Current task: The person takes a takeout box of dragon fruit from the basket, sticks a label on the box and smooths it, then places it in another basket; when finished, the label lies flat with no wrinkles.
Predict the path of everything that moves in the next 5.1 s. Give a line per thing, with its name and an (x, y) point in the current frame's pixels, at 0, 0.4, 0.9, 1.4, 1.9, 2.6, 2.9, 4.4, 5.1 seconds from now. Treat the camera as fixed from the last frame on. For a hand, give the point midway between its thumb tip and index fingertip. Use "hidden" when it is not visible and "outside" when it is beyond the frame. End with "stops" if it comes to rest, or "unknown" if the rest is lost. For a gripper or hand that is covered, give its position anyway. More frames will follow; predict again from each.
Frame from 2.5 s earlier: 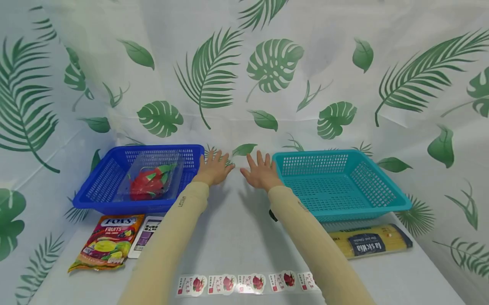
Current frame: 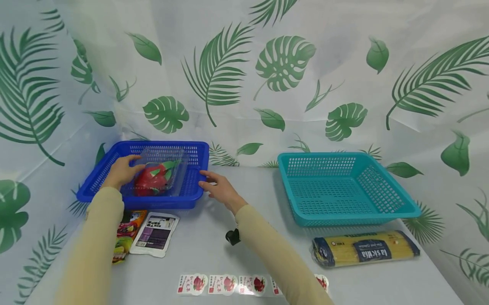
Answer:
clear plastic box of dragon fruit: (157, 175) (158, 174) (164, 175) (171, 174) (171, 173) (172, 174) (172, 172) (183, 149) (200, 149)
left hand: (152, 161) (144, 165) (156, 164) (169, 165) (169, 166) (169, 166) (168, 163) (176, 132) (194, 135)
right hand: (208, 176) (209, 176) (209, 176) (209, 176) (209, 176) (209, 176) (209, 176) (225, 147) (233, 149)

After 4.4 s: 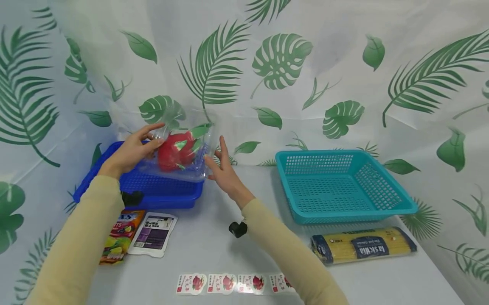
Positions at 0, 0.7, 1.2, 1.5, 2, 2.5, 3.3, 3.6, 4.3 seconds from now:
clear plastic box of dragon fruit: (180, 148) (197, 149) (206, 152) (212, 157) (221, 167) (229, 178) (238, 204) (239, 206) (239, 208)
left hand: (173, 132) (191, 134) (200, 140) (208, 148) (217, 158) (226, 170) (236, 197) stops
right hand: (222, 146) (231, 148) (238, 152) (245, 156) (253, 163) (262, 175) (268, 198) stops

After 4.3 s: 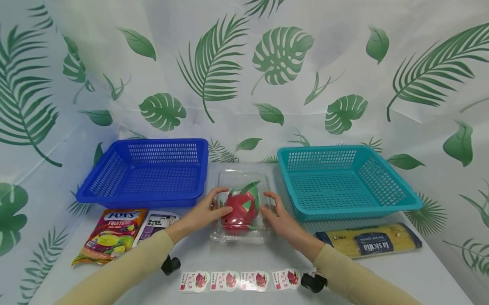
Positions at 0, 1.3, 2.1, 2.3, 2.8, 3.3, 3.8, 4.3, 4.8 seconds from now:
left hand: (238, 199) (239, 198) (222, 204) (218, 224) (246, 275) (299, 265) (310, 269) (310, 277) (308, 279)
right hand: (270, 198) (271, 199) (281, 205) (293, 213) (323, 236) (336, 255) (332, 268) (331, 271) (331, 272)

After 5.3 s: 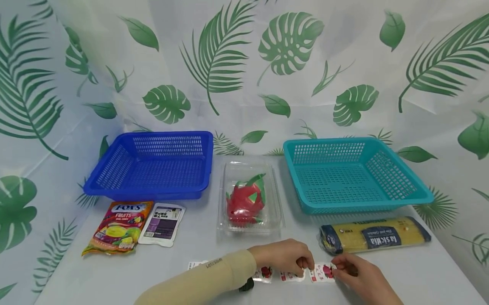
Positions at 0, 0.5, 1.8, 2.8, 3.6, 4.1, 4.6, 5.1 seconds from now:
white and red dragon fruit label: (323, 272) (323, 272) (322, 273) (323, 275) (324, 277) (339, 264) (328, 253) (319, 242)
left hand: (314, 271) (314, 271) (314, 271) (317, 272) (317, 271) (321, 262) (329, 239) (322, 236)
right hand: (337, 266) (339, 266) (335, 270) (339, 270) (344, 273) (343, 246) (327, 233) (320, 220)

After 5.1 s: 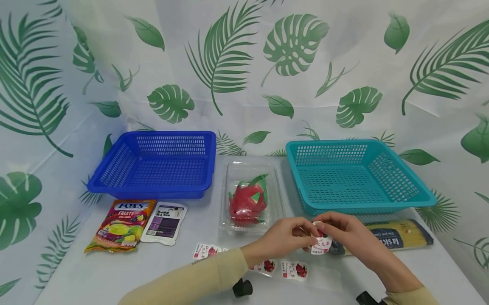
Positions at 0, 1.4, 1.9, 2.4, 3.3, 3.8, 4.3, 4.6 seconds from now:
white and red dragon fruit label: (322, 242) (275, 184) (261, 183) (255, 182) (254, 185) stops
left hand: (325, 237) (281, 185) (268, 181) (262, 180) (259, 182) stops
right hand: (323, 221) (287, 185) (273, 182) (267, 181) (266, 185) stops

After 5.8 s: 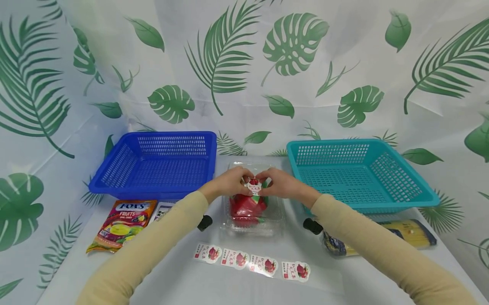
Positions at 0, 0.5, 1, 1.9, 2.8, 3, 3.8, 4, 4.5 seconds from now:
left hand: (262, 186) (260, 187) (261, 186) (259, 188) (260, 187) (260, 187) (259, 185) (261, 183) (280, 250)
right hand: (265, 186) (266, 187) (265, 187) (265, 186) (266, 188) (265, 188) (271, 183) (276, 186) (279, 187)

